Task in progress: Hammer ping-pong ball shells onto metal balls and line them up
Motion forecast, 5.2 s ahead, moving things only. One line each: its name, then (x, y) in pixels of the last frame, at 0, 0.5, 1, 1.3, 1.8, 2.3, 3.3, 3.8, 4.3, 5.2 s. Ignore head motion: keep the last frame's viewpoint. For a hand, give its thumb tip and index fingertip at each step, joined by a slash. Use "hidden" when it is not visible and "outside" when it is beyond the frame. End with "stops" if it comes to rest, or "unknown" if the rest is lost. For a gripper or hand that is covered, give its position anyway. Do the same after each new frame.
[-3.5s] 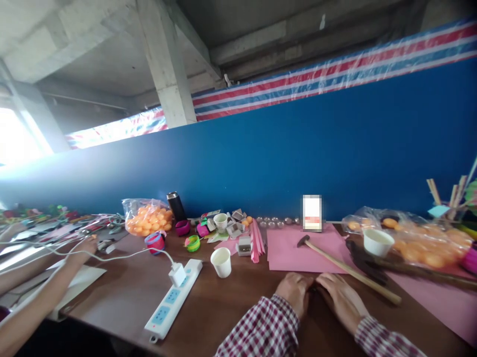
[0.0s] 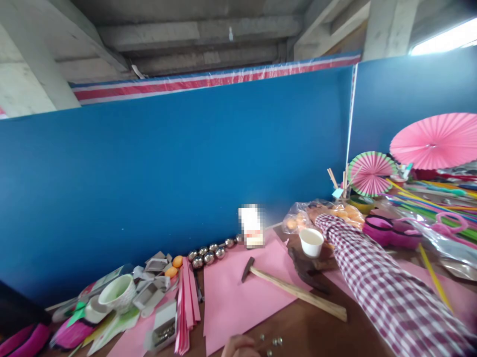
orange ping-pong ball: hidden (302, 221) (242, 355) (224, 353) (230, 343) (236, 338) (236, 335) (240, 342) (241, 349) (248, 347)
small metal thumbtack: (262, 338) (262, 338) (262, 338) (262, 338) (262, 338) (262, 333) (260, 323) (256, 335) (254, 339) hidden
right hand: (309, 212)/(307, 212) (306, 226)/(299, 214) outside/(236, 350) (274, 316)/(265, 306) (267, 339)/(264, 337) (268, 339)/(264, 349) (267, 334)/(262, 329) (262, 342)/(260, 336) (262, 351)/(263, 350) (263, 356)/outside

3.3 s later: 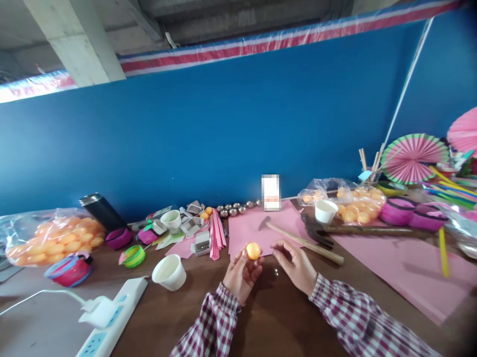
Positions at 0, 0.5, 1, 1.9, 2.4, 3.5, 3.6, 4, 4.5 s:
orange ping-pong ball: (253, 251) (256, 253) (256, 256) (262, 256) stops
left hand: (247, 251)/(251, 244) (255, 257)/(251, 241) (256, 259)/(254, 246) (261, 263)/(258, 248) (262, 264)/(260, 248) (264, 263)/(262, 248) (264, 263)/(261, 248) (264, 265)/(262, 248) (262, 262)/(261, 247)
right hand: (276, 251)/(273, 250) (272, 254)/(270, 254) (272, 256)/(272, 259) (272, 259)/(272, 263) (270, 262)/(270, 264) (271, 262)/(272, 263) (271, 263)/(272, 262) (271, 263)/(273, 264) (271, 257)/(272, 257)

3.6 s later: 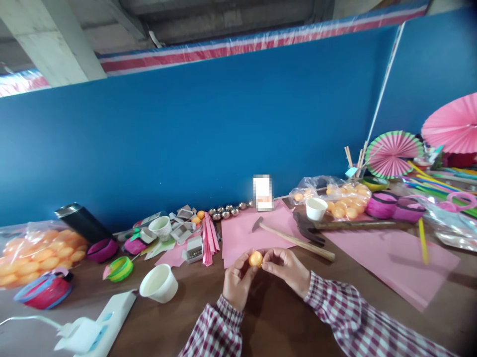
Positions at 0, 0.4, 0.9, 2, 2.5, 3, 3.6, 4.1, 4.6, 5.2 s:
right hand: (264, 265)/(265, 265) (264, 266)/(266, 266) (265, 260)/(265, 259) (275, 267)/(276, 268) (272, 253)/(272, 255) (267, 259)/(268, 262) (265, 262)/(266, 262) (263, 264)/(264, 267) stops

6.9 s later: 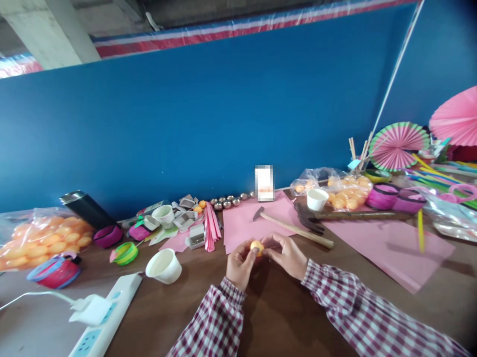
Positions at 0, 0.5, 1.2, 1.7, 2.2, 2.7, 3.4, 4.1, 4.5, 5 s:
orange ping-pong ball: (256, 248) (246, 242) (247, 243) (250, 245) (254, 247) (256, 246) stops
small metal thumbtack: hidden (278, 251) (271, 247) (265, 243) (263, 247) (263, 247) hidden hidden hidden hidden
left hand: (255, 249)/(255, 239) (244, 241)/(242, 236) (253, 249)/(242, 239) (255, 251)/(248, 236) (259, 253)/(253, 240) (261, 254)/(255, 240) stops
right hand: (263, 249)/(264, 245) (278, 246)/(276, 244) (271, 247)/(270, 249) (267, 246)/(266, 243) (266, 248)/(266, 247) (265, 251)/(266, 252) (265, 251)/(266, 253) (265, 252)/(266, 255) (265, 254)/(267, 252) (265, 254)/(271, 249)

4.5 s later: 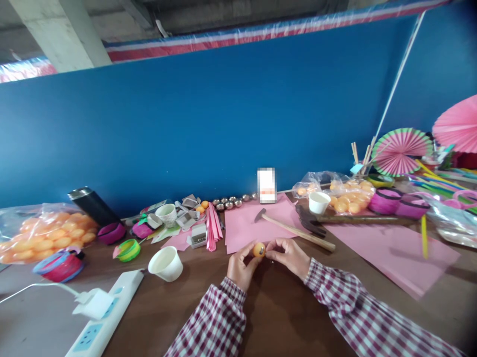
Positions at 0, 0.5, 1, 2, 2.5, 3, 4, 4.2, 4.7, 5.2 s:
right hand: (266, 254)/(269, 252) (266, 254)/(272, 250) (265, 254)/(271, 250) (264, 256)/(259, 244) (268, 251)/(263, 241) (272, 259)/(268, 260) (269, 247)/(269, 250) (268, 248)/(267, 248) (267, 250)/(268, 253) (266, 250)/(268, 254)

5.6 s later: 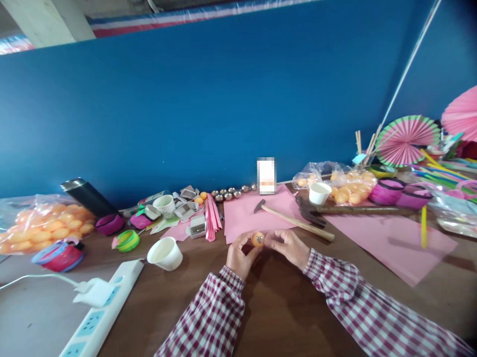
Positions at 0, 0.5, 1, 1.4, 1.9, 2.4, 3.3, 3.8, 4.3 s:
left hand: (261, 247)/(259, 233) (261, 248)/(258, 233) (261, 248)/(260, 233) (261, 249)/(260, 234) (261, 249)/(260, 233) (261, 250)/(260, 233) (254, 239)/(251, 230) (257, 243)/(249, 228) (263, 242)/(253, 229)
right hand: (265, 241)/(268, 246) (266, 241)/(267, 245) (266, 243)/(265, 247) (264, 244)/(266, 246) (266, 246)/(261, 235) (265, 245)/(260, 237) (265, 239)/(261, 234) (272, 253)/(269, 253) (274, 239)/(271, 240)

